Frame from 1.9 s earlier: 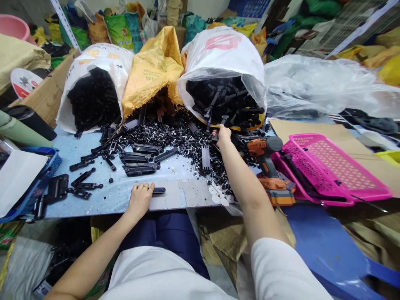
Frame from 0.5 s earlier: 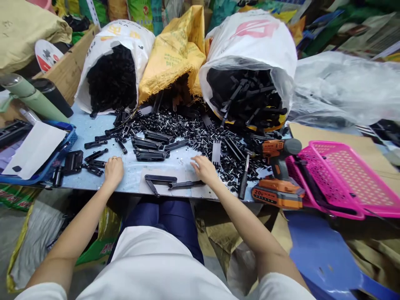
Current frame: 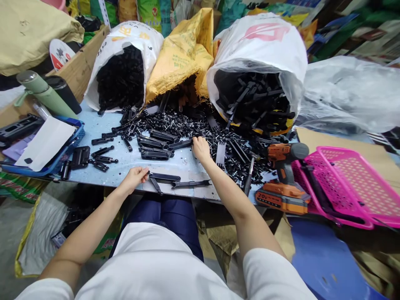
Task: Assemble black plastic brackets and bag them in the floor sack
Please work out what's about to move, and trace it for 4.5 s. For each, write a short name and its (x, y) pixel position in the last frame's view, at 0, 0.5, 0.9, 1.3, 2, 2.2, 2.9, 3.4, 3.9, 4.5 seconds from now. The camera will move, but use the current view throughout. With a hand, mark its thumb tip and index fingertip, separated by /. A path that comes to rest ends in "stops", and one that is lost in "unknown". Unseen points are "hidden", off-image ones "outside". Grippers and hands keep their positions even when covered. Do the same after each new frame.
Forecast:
black plastic bracket body: (165, 177) (166, 177) (165, 179) (165, 179) (169, 179) (171, 188) (161, 179) (157, 165) stops
flat black plastic strip: (191, 183) (191, 183) (191, 183) (187, 184) (183, 184) (184, 192) (169, 182) hidden hidden hidden
black plastic bracket body: (180, 145) (180, 145) (180, 145) (180, 145) (180, 145) (180, 145) (186, 144) (190, 143) (188, 184) (189, 181)
black ball-end stem: (127, 143) (127, 143) (127, 143) (127, 143) (127, 143) (127, 143) (127, 143) (129, 149) (132, 155) (178, 176)
left hand: (150, 168)/(146, 176) (154, 172)/(153, 171) (156, 175)/(154, 168) (179, 188)/(175, 177) (175, 190)/(173, 178) (171, 186)/(163, 186) (169, 194)/(169, 177) (137, 143)/(129, 143) (130, 160)/(133, 158) (176, 179)/(179, 177)
right hand: (194, 144)/(194, 141) (189, 154)/(187, 153) (181, 175)/(178, 176) (180, 183)/(178, 176) (184, 189)/(185, 179) (184, 198)/(193, 191) (169, 156)/(168, 150) (186, 150)/(190, 142) (188, 189)/(191, 181) (191, 172)/(189, 166)

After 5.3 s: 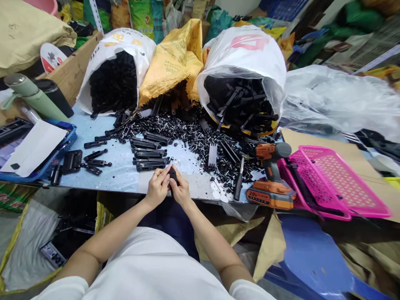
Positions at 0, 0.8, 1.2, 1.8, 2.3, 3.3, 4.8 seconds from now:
black plastic bracket body: (172, 175) (164, 183) (160, 180) stops
flat black plastic strip: hidden (224, 116) (208, 142) (178, 191) (176, 187) (180, 187) (172, 186)
left hand: (168, 177)/(172, 167) (158, 182)/(164, 177) (164, 183)/(168, 177) (174, 194)/(172, 180) (173, 193)/(168, 181) (176, 183)/(176, 171) (151, 184)/(153, 179)
right hand: (168, 179)/(170, 164) (218, 128)/(226, 121) unknown

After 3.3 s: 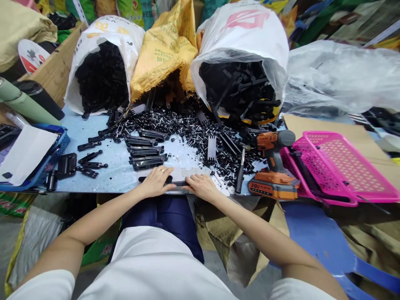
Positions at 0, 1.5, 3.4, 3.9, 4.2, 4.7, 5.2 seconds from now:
flat black plastic strip: (179, 183) (171, 183) hidden hidden hidden hidden hidden
orange cordless drill: (274, 161) (274, 161) (275, 165) (281, 156) (230, 137) (156, 108) (153, 116)
left hand: (174, 180)/(174, 167) (149, 183)/(150, 177) (166, 153)/(156, 141) (161, 143)/(152, 134) (169, 147)/(160, 136) stops
right hand: (184, 186)/(189, 182) (174, 183)/(169, 175) (263, 149)/(271, 150) (253, 147)/(263, 146) unknown

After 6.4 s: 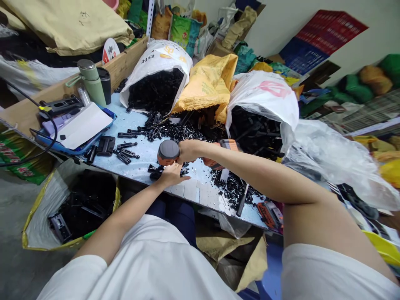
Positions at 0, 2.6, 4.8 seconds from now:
orange cordless drill: (189, 153) (222, 148) (284, 197)
left hand: (190, 177)/(183, 161) (186, 159)/(183, 150) (182, 183)/(182, 168)
right hand: (179, 162)/(182, 161) (210, 154)/(210, 153) (271, 182)/(274, 184)

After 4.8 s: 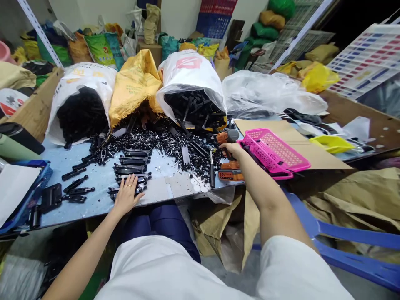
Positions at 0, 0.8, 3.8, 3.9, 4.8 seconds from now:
black ball-end stem: hidden hidden (92, 145) (90, 143) (139, 187)
left hand: (143, 192)/(138, 177) (113, 193)/(112, 190) (98, 150)/(95, 148) (92, 146)/(89, 145) (134, 190)/(142, 187)
right hand: (217, 146)/(221, 146) (138, 156)/(134, 152) (124, 211)/(103, 226) (132, 198)/(117, 209) unknown

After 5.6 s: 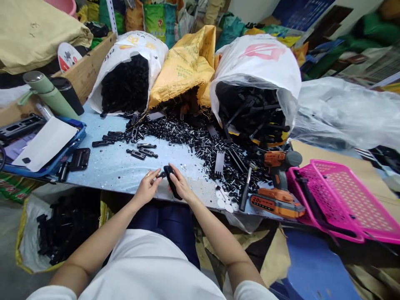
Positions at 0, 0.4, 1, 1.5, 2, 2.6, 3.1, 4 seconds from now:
black ball-end stem: (161, 175) (166, 178) hidden hidden hidden hidden hidden (158, 188)
black plastic bracket body: (173, 182) (176, 178) (167, 174) (170, 186) (162, 184) (158, 184) (157, 182) (165, 182)
flat black plastic strip: hidden hidden hidden (234, 127) (231, 127) (177, 195) (176, 188) (183, 191)
left hand: (161, 178)/(163, 169) (167, 181)/(171, 171) (163, 177)/(166, 167) (166, 183)/(175, 180) (165, 184)/(170, 178) (174, 200)/(174, 183) (171, 194)/(173, 180) (170, 143)/(172, 142)
right hand: (169, 175)/(167, 164) (175, 183)/(172, 168) (168, 183)/(169, 167) (227, 135)/(226, 134) (230, 134)/(229, 138) (180, 197)/(184, 193) (179, 191)/(181, 187) (185, 192)/(187, 187)

